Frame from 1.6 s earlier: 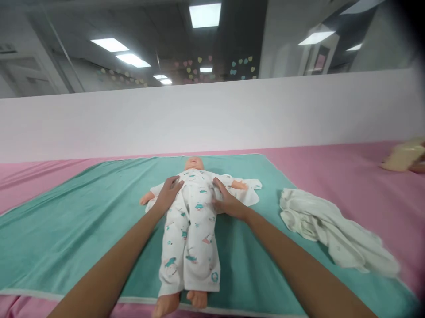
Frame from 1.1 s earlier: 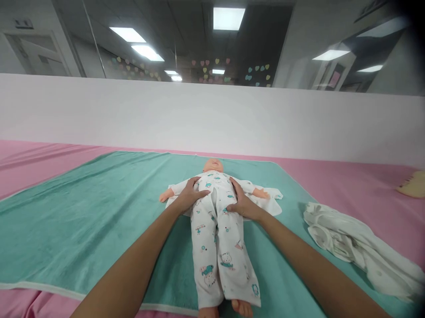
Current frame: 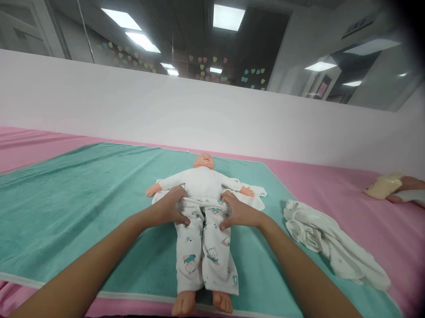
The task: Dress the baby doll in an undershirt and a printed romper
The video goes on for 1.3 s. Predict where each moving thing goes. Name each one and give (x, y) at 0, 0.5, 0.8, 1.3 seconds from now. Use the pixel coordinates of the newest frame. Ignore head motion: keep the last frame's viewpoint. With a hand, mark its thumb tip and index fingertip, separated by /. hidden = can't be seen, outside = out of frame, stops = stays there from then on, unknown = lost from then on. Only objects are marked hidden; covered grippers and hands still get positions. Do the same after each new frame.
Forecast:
white baby pants with teal print: (205, 243) (206, 240) (205, 248) (207, 255)
left hand: (188, 222)/(187, 203) (189, 207)/(188, 206) (193, 263)/(193, 226) (187, 297)/(210, 244)
right hand: (221, 229)/(222, 207) (222, 206)/(229, 211) (222, 248)/(223, 216) outside/(220, 235)

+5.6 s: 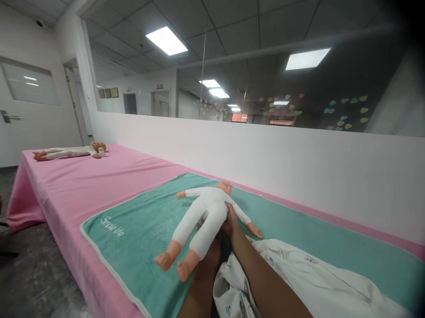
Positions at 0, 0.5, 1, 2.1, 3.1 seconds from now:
white baby pants with teal print: (232, 292) (232, 292) outside outside outside
white baby top with teal print: (312, 283) (312, 283) (347, 312) outside outside

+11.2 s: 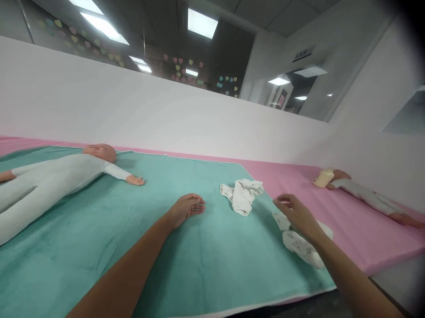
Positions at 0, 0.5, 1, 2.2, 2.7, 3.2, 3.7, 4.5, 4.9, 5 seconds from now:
cream baby undershirt: (242, 194) (232, 194) (205, 197) (185, 199) (187, 207) (194, 188) (186, 200) (194, 214) (225, 314) (210, 261)
left hand: (202, 199)/(202, 201) (199, 195)/(201, 190) (194, 185)/(199, 183) (146, 177)/(140, 168) (179, 193)/(180, 189) (158, 183)/(158, 176) (168, 187)/(178, 177) (125, 168)/(128, 169) (182, 207)/(175, 198) (176, 192)/(167, 190)
right hand: (277, 201)/(280, 198) (237, 177)/(236, 181) (217, 183)/(214, 184) (214, 188)/(215, 190) (202, 198)/(200, 198) (226, 182)/(229, 183) (192, 211)/(183, 194) (254, 174)/(260, 175) (258, 193)/(261, 190) (260, 187)/(262, 185)

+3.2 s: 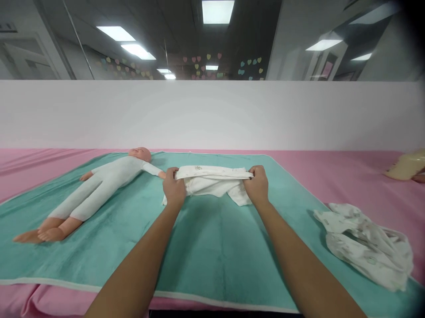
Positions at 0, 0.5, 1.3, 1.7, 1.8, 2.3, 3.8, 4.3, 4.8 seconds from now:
cream baby undershirt: (212, 181) (204, 192) (200, 202) (223, 300) (213, 248) (203, 204) (217, 236) (215, 195) (216, 185)
left hand: (179, 177)/(179, 171) (187, 180)/(195, 171) (137, 161)/(141, 162) (172, 192)/(171, 185) (171, 179)/(167, 178) (151, 142)/(137, 149) unknown
right hand: (247, 174)/(250, 175) (210, 203)/(201, 187) (269, 162)/(279, 163) (273, 182)/(277, 179) (277, 177)/(280, 173) (282, 161)/(282, 156) (265, 197)/(282, 205) (244, 175)/(244, 176) (222, 183)/(218, 179)

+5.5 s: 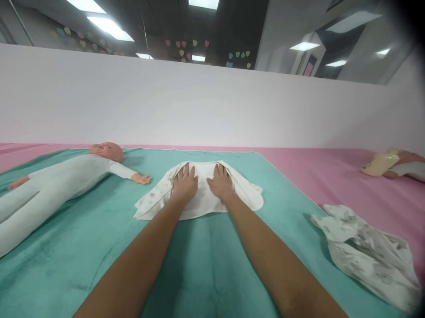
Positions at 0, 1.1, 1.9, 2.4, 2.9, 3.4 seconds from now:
left hand: (197, 177)/(194, 167) (195, 179)/(193, 170) (195, 178)/(193, 173) (195, 178)/(191, 174) (197, 187)/(190, 179) (200, 206)/(199, 194)
right hand: (209, 178)/(218, 165) (207, 178)/(217, 167) (212, 177)/(217, 171) (213, 178)/(215, 175) (209, 185)/(206, 180) (207, 208)/(210, 192)

